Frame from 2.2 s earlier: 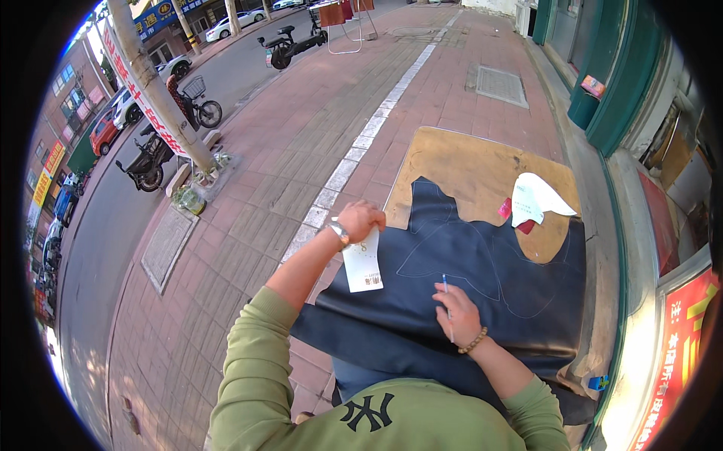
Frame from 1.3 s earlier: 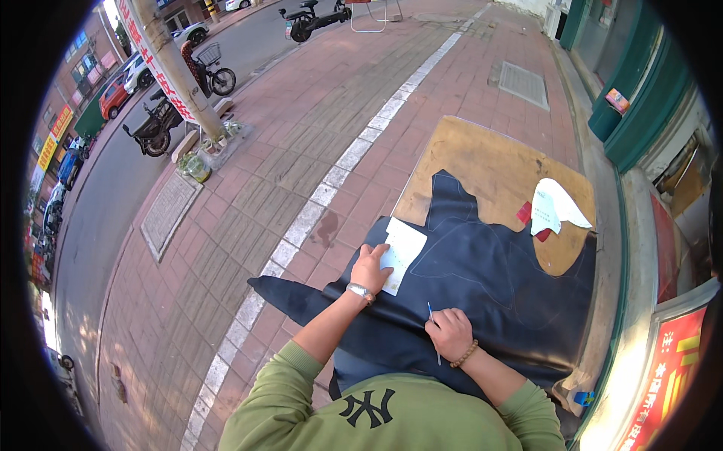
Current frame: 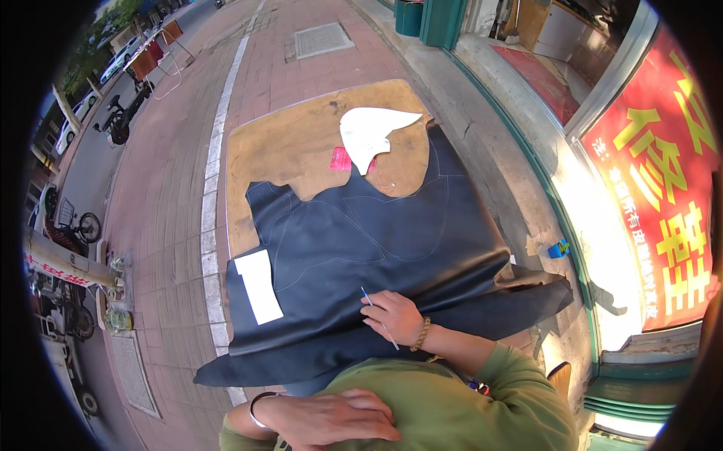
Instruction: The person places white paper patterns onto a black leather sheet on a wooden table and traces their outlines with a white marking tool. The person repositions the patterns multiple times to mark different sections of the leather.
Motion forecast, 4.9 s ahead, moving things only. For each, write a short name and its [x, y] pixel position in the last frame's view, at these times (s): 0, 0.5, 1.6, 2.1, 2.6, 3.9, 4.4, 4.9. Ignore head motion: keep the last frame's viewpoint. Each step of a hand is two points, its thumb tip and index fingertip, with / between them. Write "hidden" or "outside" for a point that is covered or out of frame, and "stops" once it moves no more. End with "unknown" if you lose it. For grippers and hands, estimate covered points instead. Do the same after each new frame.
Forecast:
white marking pen with blue tip: [380, 318] [375, 318] [291, 307] [290, 273] [283, 263] [272, 271] [273, 270] [287, 261]
black leather sheet: [367, 262] [367, 262] [335, 279] [318, 284] stops
left hand: outside/[393, 439] [301, 338]/[293, 318] [247, 333]/[237, 322] [282, 310]/[266, 292] [284, 306]/[258, 290] [248, 306]/[237, 301] [252, 303]/[240, 295] [262, 300]/[250, 287]
right hand: [367, 321]/[365, 312] [362, 322]/[357, 314] [290, 318]/[277, 303] [286, 277]/[274, 270] [280, 272]/[268, 258] [268, 280]/[258, 263] [270, 275]/[260, 262] [287, 265]/[271, 258]

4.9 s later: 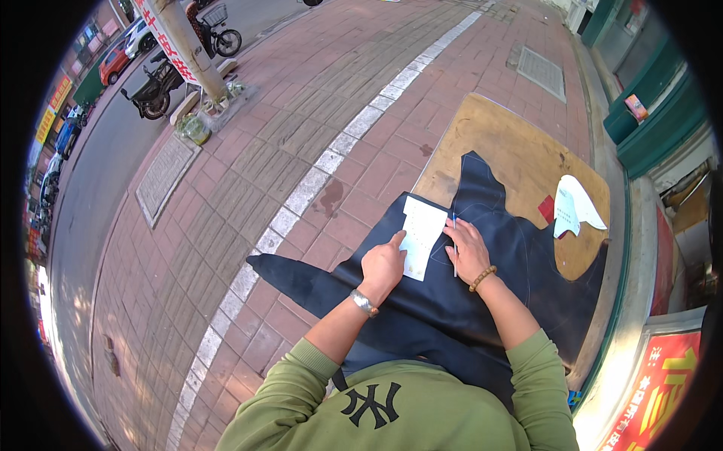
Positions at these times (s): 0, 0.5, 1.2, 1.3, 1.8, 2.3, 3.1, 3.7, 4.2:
red card pattern: [548, 210] [548, 210] [548, 210] [548, 210] [548, 210] [548, 210] hidden hidden [464, 240]
white marking pen with blue tip: [455, 245] [449, 245] hidden hidden hidden [446, 246] [507, 223] [542, 209] [482, 276]
left hand: [404, 253]/[401, 232] [404, 253]/[402, 232] [401, 251]/[401, 232] [401, 251]/[401, 232] [403, 252]/[401, 228] [402, 252]/[401, 228] [364, 255]/[353, 238] [352, 257]/[345, 252] [353, 270]/[347, 265]

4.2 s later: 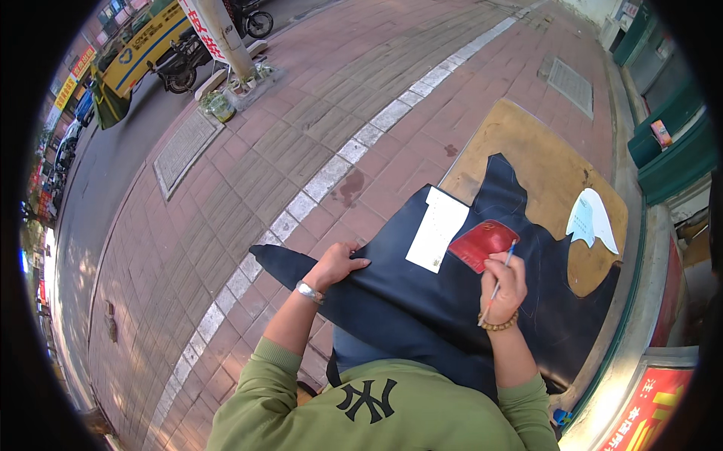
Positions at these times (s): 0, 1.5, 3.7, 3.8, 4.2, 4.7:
red card pattern: [483, 245] [386, 248] [544, 259] stops
white marking pen with blue tip: [498, 283] [397, 276] [469, 240] [496, 249] [589, 272] [604, 232]
left hand: [368, 262]/[362, 256] [379, 230]/[380, 225] unknown
right hand: [489, 266]/[488, 262] [388, 276]/[389, 270] [459, 243]/[469, 223] [487, 249]/[500, 230] [580, 272]/[593, 258] [587, 227]/[606, 223]

